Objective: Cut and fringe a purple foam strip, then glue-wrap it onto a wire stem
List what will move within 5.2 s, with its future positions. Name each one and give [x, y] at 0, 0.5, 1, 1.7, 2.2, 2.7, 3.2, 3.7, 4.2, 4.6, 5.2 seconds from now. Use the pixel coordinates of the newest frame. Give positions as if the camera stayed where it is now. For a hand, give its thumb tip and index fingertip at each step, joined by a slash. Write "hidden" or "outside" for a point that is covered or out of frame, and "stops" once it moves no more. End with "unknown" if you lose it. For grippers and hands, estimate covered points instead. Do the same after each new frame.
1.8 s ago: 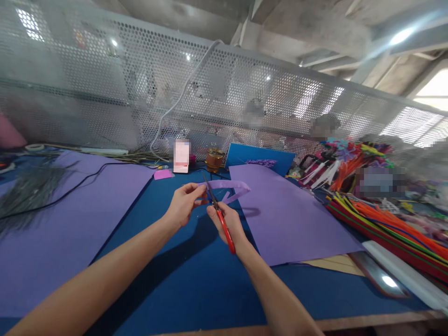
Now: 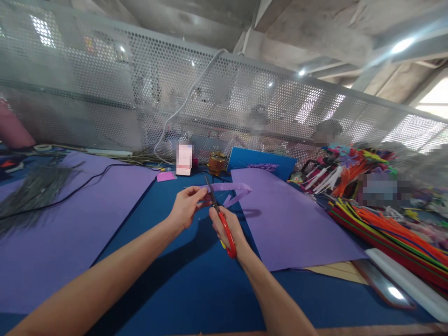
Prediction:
right hand: [209, 209]/[211, 219] [206, 215]/[209, 209] [209, 211]/[212, 216] [208, 209]/[216, 219] [210, 206]/[211, 218] unknown

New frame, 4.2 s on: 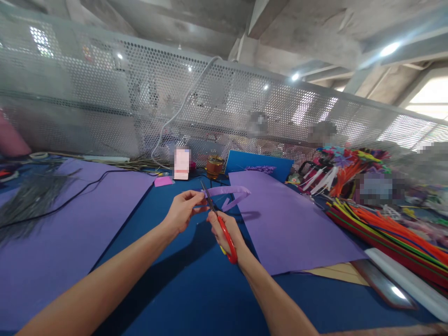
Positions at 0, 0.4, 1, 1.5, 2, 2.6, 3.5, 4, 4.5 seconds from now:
purple foam strip: [239, 190] [240, 190] [239, 189] [238, 189] [240, 190] [240, 191] [242, 195] [243, 197] [238, 221]
right hand: [209, 212]/[208, 224] [209, 211]/[208, 223] [207, 214]/[209, 224] [201, 222]/[206, 217] [205, 216]/[208, 223] [207, 214]/[211, 226] stops

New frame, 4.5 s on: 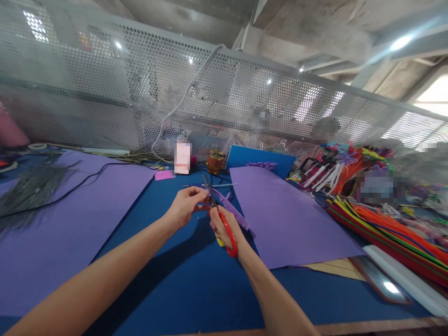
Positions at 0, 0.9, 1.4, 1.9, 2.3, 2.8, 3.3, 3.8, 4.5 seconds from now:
red and yellow handled scissors: [219, 215] [217, 216] [216, 216] [217, 216] [217, 216] [217, 215] [231, 202] [229, 204] [248, 199]
purple foam strip: [238, 216] [236, 215] [235, 214] [236, 214] [238, 216] [233, 214] [213, 224] [210, 231] [216, 235]
left hand: [212, 191]/[206, 196] [207, 187]/[203, 191] [207, 188]/[204, 192] [208, 187]/[202, 192] [208, 188]/[203, 193] [207, 190]/[203, 194] [198, 199]/[201, 197] [187, 215]/[195, 211] [181, 214]/[182, 210]
right hand: [210, 208]/[207, 217] [201, 215]/[206, 215] [202, 214]/[205, 216] [204, 211]/[204, 216] [205, 210]/[208, 219] [205, 209]/[208, 219] [225, 196]/[218, 205] [225, 196]/[217, 206] [246, 189]/[232, 195]

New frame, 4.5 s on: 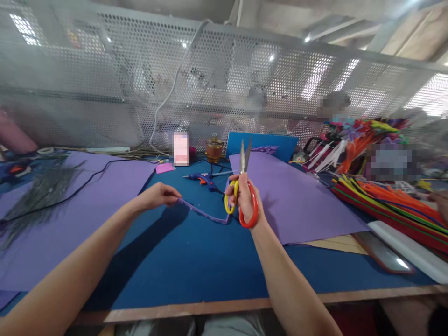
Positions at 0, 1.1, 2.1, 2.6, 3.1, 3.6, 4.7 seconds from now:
red and yellow handled scissors: [243, 184] [202, 215] [204, 212] [203, 212] [203, 212] [205, 212] [206, 211]
purple foam strip: [216, 220] [213, 200] stops
left hand: [181, 203]/[182, 199] [186, 178]/[179, 178] [189, 178]/[186, 180] [184, 182]/[181, 180] [185, 176]/[181, 179] [192, 183]/[189, 187] [191, 183]/[187, 189]
right hand: [239, 174]/[228, 181] [186, 209]/[189, 215] [191, 206]/[189, 212] [190, 208]/[190, 212] [189, 210]/[190, 214] [191, 207]/[195, 215] [192, 204]/[199, 217]

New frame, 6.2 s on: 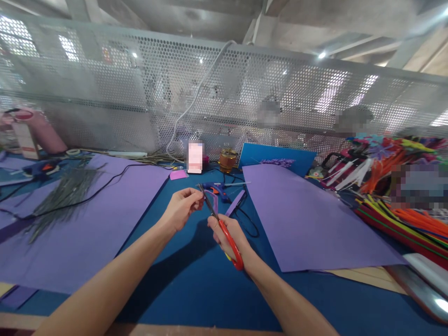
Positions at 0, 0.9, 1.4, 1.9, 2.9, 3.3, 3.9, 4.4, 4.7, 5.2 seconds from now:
red and yellow handled scissors: [221, 225] [224, 233] [160, 235] [145, 233] [150, 223] stops
purple foam strip: [228, 213] [217, 220] [209, 197] [205, 206] [203, 172] [192, 200] [192, 210] [186, 205] [183, 204] [193, 207]
left hand: [206, 194]/[201, 199] [193, 188]/[187, 191] [185, 156]/[178, 157] [187, 164]/[182, 166] [202, 178]/[196, 183] [183, 210]/[181, 209] [234, 228]/[230, 235] [217, 208]/[214, 211] [207, 202]/[202, 211] [166, 198]/[167, 196]
right hand: [205, 217]/[210, 228] [207, 230]/[215, 238] [153, 236]/[159, 224] [141, 234]/[151, 225] [261, 146]/[261, 153] [236, 197]/[237, 199] [234, 202]/[233, 203] [228, 208]/[229, 211] [228, 209]/[230, 214] [233, 209]/[233, 212]

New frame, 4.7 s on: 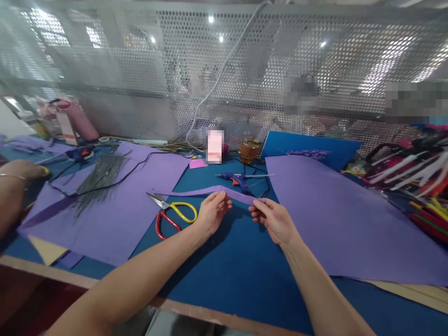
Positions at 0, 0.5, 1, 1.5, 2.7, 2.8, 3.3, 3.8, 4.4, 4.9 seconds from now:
purple foam strip: [204, 191] [214, 195] [212, 195] [260, 217] [189, 174] [191, 191] [258, 209] stops
blue hot glue gun: [237, 179] [237, 179] [237, 179] [237, 179] [237, 179] [237, 179] [237, 179] [237, 179] [254, 179] [248, 169]
left hand: [228, 191]/[223, 200] [186, 185]/[187, 183] [244, 210]/[250, 197] [236, 159]/[250, 166] [218, 164]/[220, 160] [229, 187]/[235, 187] [248, 198]/[248, 190] [260, 183]/[259, 181] [266, 182]/[267, 181] [265, 167]/[266, 167]
right hand: [252, 200]/[253, 205] [255, 201]/[255, 203] [253, 198]/[250, 198] [246, 214]/[233, 200] [243, 198]/[234, 195] [243, 196]/[236, 198] [276, 191]/[270, 194] [261, 199]/[261, 200] [262, 199]/[260, 198] [264, 202]/[257, 201]

